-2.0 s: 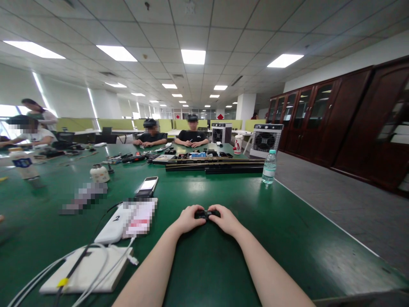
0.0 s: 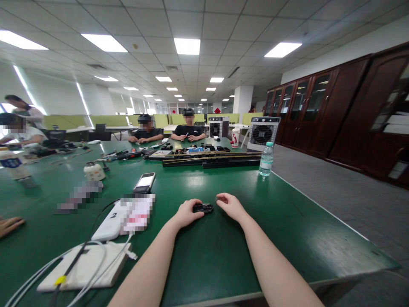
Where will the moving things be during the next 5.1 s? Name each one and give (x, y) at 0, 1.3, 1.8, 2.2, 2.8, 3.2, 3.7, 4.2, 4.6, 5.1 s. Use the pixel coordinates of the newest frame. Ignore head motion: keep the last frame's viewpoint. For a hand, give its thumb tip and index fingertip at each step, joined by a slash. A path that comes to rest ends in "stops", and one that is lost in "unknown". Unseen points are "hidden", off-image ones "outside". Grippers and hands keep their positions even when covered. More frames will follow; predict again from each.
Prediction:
small circuit board: (218, 199) (217, 198) (217, 198) (217, 195) (210, 203) (207, 206) stops
right hand: (217, 202)/(215, 197) (217, 201)/(215, 196) (216, 200)/(216, 196) (216, 198)/(216, 193) (211, 203)/(209, 198) (208, 210)/(205, 206) (208, 212)/(205, 208) stops

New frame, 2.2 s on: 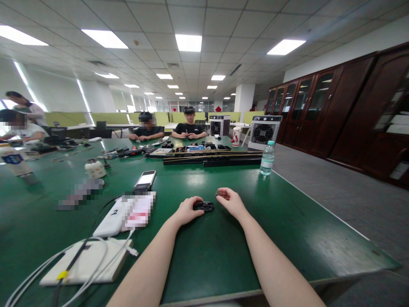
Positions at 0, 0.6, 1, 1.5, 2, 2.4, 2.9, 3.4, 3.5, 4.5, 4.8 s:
small circuit board: (218, 194) (210, 201) (207, 205) stops
right hand: (217, 197)/(217, 192) (212, 201)/(210, 196) (209, 208)/(206, 204) (209, 210)/(205, 206) (209, 211)/(205, 207) (208, 211)/(205, 207) (211, 212)/(207, 206) (214, 210)/(210, 202) stops

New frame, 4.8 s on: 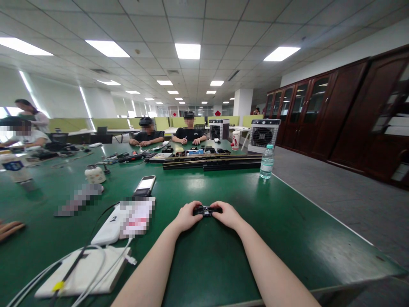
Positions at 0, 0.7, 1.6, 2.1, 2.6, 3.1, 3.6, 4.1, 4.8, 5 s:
small circuit board: (207, 211) (207, 209) (207, 209) (206, 209) (206, 209) (206, 209) (215, 199) (220, 196) stops
right hand: (214, 214)/(209, 209) (214, 213)/(210, 204) (217, 208)/(210, 204) (208, 214)/(206, 208) (208, 215)/(205, 209) (208, 213)/(205, 209) (215, 202)/(213, 197) (218, 198)/(218, 195) (222, 197)/(222, 194) (222, 196)/(222, 194)

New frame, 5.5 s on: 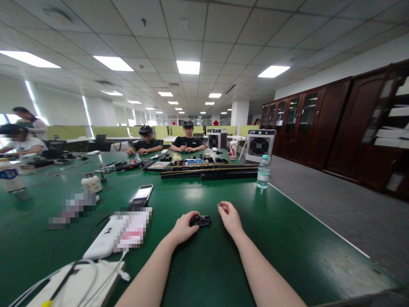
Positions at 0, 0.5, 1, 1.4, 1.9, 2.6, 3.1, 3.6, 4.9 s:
small circuit board: (219, 205) (219, 203) (217, 203) (215, 205) (207, 214) (204, 219) stops
right hand: (219, 206)/(219, 204) (219, 206)/(219, 203) (217, 205)/(217, 202) (214, 207)/(214, 203) (209, 216)/(206, 210) (205, 224)/(201, 219) (205, 226)/(201, 221) (209, 223)/(205, 216) (214, 218)/(210, 215)

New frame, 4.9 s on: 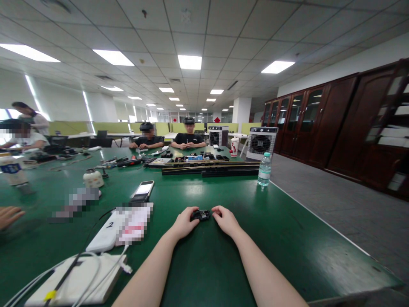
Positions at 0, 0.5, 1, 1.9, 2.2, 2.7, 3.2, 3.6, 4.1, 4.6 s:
small circuit board: (204, 214) (204, 215) (204, 216) (204, 215) (207, 213) (212, 205) (217, 201) (219, 199) stops
right hand: (215, 214)/(211, 211) (215, 213)/(210, 211) (206, 221)/(203, 213) (207, 220)/(203, 217) (208, 216)/(205, 212) (213, 208)/(212, 204) (216, 203)/(217, 201) (218, 202)/(220, 200) stops

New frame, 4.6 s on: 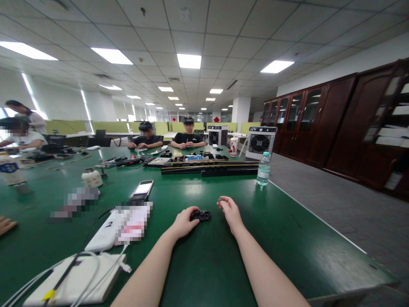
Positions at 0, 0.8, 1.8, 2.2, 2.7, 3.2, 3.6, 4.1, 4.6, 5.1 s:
small circuit board: (220, 200) (218, 199) (205, 213) stops
right hand: (220, 201)/(219, 199) (215, 201)/(216, 199) (206, 217)/(202, 212) (206, 221)/(201, 216) (213, 218)/(208, 209) (215, 216)/(208, 210) (213, 216)/(208, 212) (213, 216)/(207, 212) (209, 215)/(206, 211) (206, 221)/(203, 214)

